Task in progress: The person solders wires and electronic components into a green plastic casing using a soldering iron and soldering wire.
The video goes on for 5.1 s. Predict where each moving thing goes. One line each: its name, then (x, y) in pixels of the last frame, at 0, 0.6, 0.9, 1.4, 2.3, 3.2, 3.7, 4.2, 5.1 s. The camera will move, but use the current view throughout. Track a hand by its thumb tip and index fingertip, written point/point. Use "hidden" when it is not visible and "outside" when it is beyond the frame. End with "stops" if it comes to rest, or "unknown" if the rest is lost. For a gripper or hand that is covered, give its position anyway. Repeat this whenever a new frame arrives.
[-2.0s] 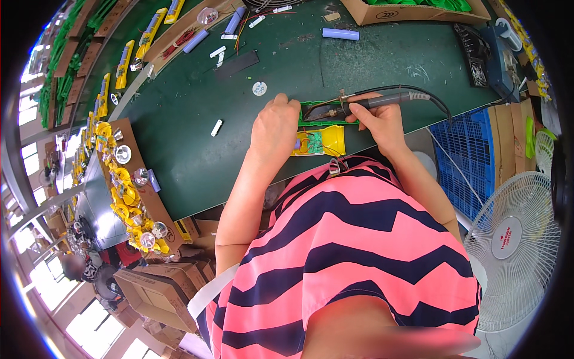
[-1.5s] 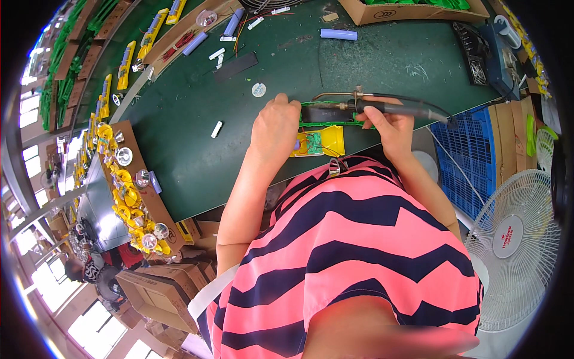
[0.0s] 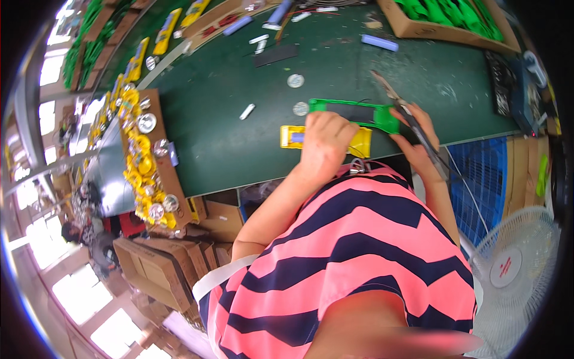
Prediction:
soldering iron with solder feeder: (409, 119) (419, 115) (409, 113) (418, 118) (389, 115) (402, 119) (379, 111) (362, 104) (357, 105)
green plastic casing half: (354, 114) (336, 114) (338, 114) (337, 115) (341, 114) (338, 116) (322, 110) (319, 111) (317, 112)
left hand: (350, 138)/(356, 131) (339, 117)/(342, 117) (341, 117)/(342, 116) (340, 116)/(342, 116) (344, 104)/(339, 90) (301, 113)/(300, 111) (294, 114)/(295, 113) stops
right hand: (397, 135)/(401, 110) (412, 117)/(411, 107) (397, 116)/(396, 109) (409, 119)/(407, 113) (375, 136)/(383, 98) (383, 133)/(393, 102) (369, 113)/(368, 104) (351, 106)/(348, 101) (343, 113)/(342, 106)

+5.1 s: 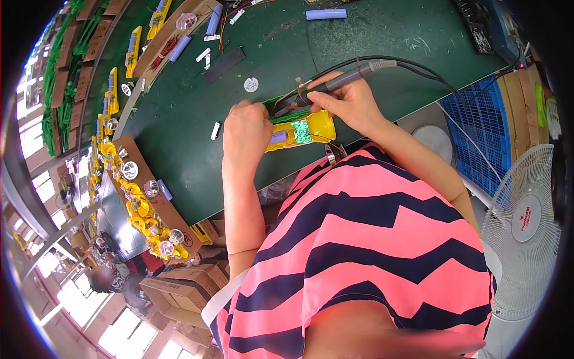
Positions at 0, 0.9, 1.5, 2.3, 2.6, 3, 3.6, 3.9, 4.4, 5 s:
soldering iron with solder feeder: (325, 88) (341, 119) (337, 110) (386, 136) (384, 132) (376, 131) (390, 122) (408, 113) (419, 107) (435, 95)
green plastic casing half: (287, 107) (298, 100) (293, 101) (295, 96) stops
left hand: (261, 120)/(263, 118) (258, 120)/(260, 117) (268, 178)/(261, 183) (289, 145)/(293, 135) (292, 147)/(300, 133) (292, 148)/(298, 134) (293, 148)/(299, 134) (278, 142)/(282, 133) (263, 112)/(263, 108) (278, 152)/(255, 100)
right hand: (312, 101)/(310, 94) (336, 144)/(328, 108) (335, 138)/(323, 99) (369, 139)/(372, 128) (367, 134)/(370, 123) (359, 134)/(362, 122) (374, 123)/(375, 112) (392, 113)/(395, 97) (409, 107)/(417, 84) (421, 91)/(427, 76)

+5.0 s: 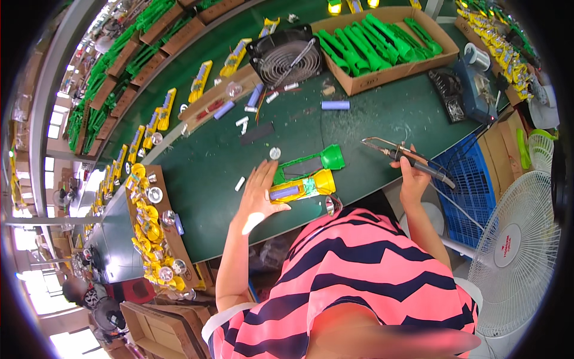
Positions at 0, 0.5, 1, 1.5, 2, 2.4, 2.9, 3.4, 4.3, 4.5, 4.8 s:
soldering iron with solder feeder: (413, 162) (427, 142) (438, 142) (451, 128) (415, 52) (429, 73) (379, 153) (373, 172) (360, 153) (360, 154) (376, 156)
green plastic casing half: (308, 164) (271, 141) (218, 38) (223, 42) (223, 42) (223, 42) (223, 42) hidden hidden hidden hidden
yellow casing half with battery and circuit board: (300, 188) (279, 152) (226, 36) (235, 44) (235, 44) (235, 44) (235, 44) hidden hidden hidden hidden
green plastic casing half: hidden hidden hidden hidden (390, 35) (368, 58) (342, 139) (331, 163) (324, 167) stops
yellow casing half with battery and circuit board: (234, 57) (234, 57) (234, 57) (251, 44) (194, 61) (309, 183) (314, 180) stops
left hand: (286, 209)/(275, 163) (264, 174)/(241, 174) (228, 51)/(212, 51) (260, 48)/(248, 48) (181, 64)/(171, 57) (291, 188)/(285, 183) (343, 167)/(342, 157) (298, 169)/(299, 166) (302, 173)/(304, 172) stops
right hand: (402, 160)/(407, 148) (415, 140)/(418, 132) (429, 138)/(433, 132) (447, 127)/(449, 120) (398, 50)/(406, 30) (406, 80)/(407, 58) (374, 155)/(371, 139) (364, 173)/(361, 161) (348, 159)/(347, 156) (349, 160)/(348, 156) (366, 162)/(366, 150)

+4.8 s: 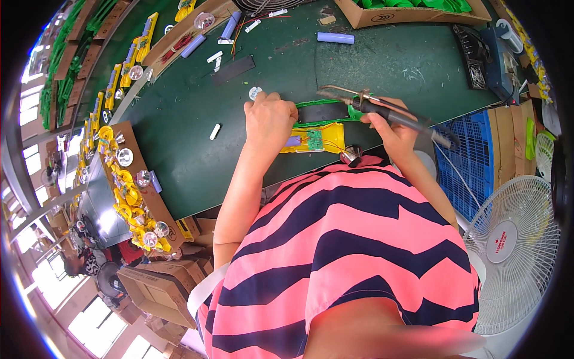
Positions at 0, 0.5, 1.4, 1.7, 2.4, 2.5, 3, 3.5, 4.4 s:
soldering iron with solder feeder: (384, 111) (383, 114) (384, 112) (377, 110) (386, 95) (380, 96) (379, 98) (368, 127) (372, 117)
green plastic casing half: (321, 112) (329, 112) (333, 110) (321, 109) (306, 113) (306, 113) (306, 114) (304, 115) (308, 91)
yellow casing half with battery and circuit board: (307, 140) (307, 140) (307, 140) (307, 140) (307, 140) (307, 140) (307, 140) (307, 140) (308, 124)
left hand: (288, 118)/(291, 116) (288, 119)/(291, 116) (315, 126)/(320, 117) (326, 128)/(329, 123) (311, 115)/(312, 114) (310, 115)/(313, 114) (311, 114)/(313, 114) (310, 116)/(311, 116) (321, 128)/(318, 125)
right hand: (370, 117)/(371, 101) (367, 128)/(373, 100) (369, 124)/(373, 97) (361, 121)/(363, 94) (374, 100)/(371, 92) (371, 100)/(368, 94) (367, 103)/(366, 97) (346, 149)/(355, 110) (352, 132)/(357, 109)

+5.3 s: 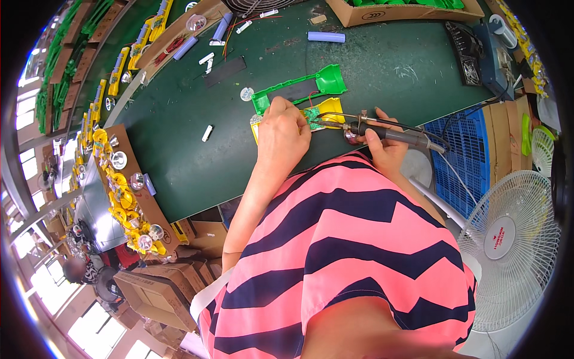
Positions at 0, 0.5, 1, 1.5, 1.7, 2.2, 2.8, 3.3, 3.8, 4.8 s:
soldering iron with solder feeder: (381, 132) (392, 133) (392, 133) (385, 133) (385, 134) (388, 135) (381, 133) (401, 124) (430, 122) (460, 110)
green plastic casing half: (300, 91) (300, 91) (300, 91) (300, 91) (300, 91) (300, 91) (300, 91) (300, 91) (294, 92) outside
yellow casing half with battery and circuit board: (298, 120) (299, 120) (299, 118) (299, 121) (299, 121) (299, 118) (298, 119) (298, 117) (299, 122) outside
left hand: (302, 125)/(300, 124) (302, 124)/(300, 123) (304, 123)/(299, 117) (270, 158)/(279, 146) (300, 136)/(304, 133) (303, 138)/(312, 127) (303, 139)/(311, 129) (304, 137)/(311, 128) (254, 110)/(256, 93) outside
right hand: (365, 133)/(366, 123) (378, 132)/(377, 120) (377, 133)/(378, 120) (368, 134)/(372, 124) (370, 135)/(372, 125) (373, 136)/(377, 125) (369, 131)/(372, 123) (389, 123)/(391, 109) (421, 118)/(424, 107) (453, 103)/(456, 96)

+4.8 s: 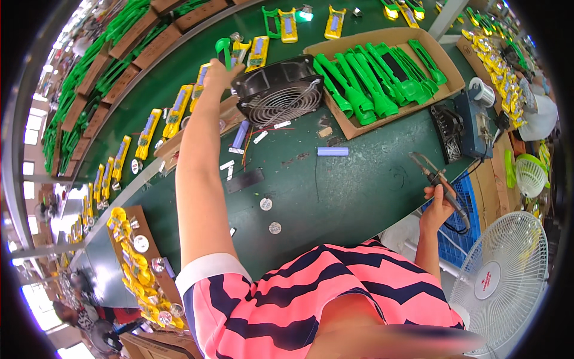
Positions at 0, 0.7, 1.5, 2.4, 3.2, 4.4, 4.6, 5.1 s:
soldering iron with solder feeder: (444, 190) (444, 98) (431, 183) (375, 215) (373, 212) (391, 222) (387, 217) (386, 215)
green plastic casing half: (397, 68) (399, 67) (377, 158) (339, 193) (332, 208) (338, 211) stops
yellow casing half with battery and circuit board: (200, 87) (200, 80) (320, 249) stops
left hand: (243, 68)/(214, 65) (203, 64)/(193, 39) (280, 238)/(275, 237) (347, 240)/(360, 232) (306, 214)/(308, 212) stops
right hand: (439, 186)/(441, 178) (425, 97)/(441, 77) (419, 175)/(423, 164) (368, 213)/(368, 203) (364, 213)/(363, 207) (380, 223)/(384, 210) (372, 227)/(379, 209) (370, 229)/(376, 207)

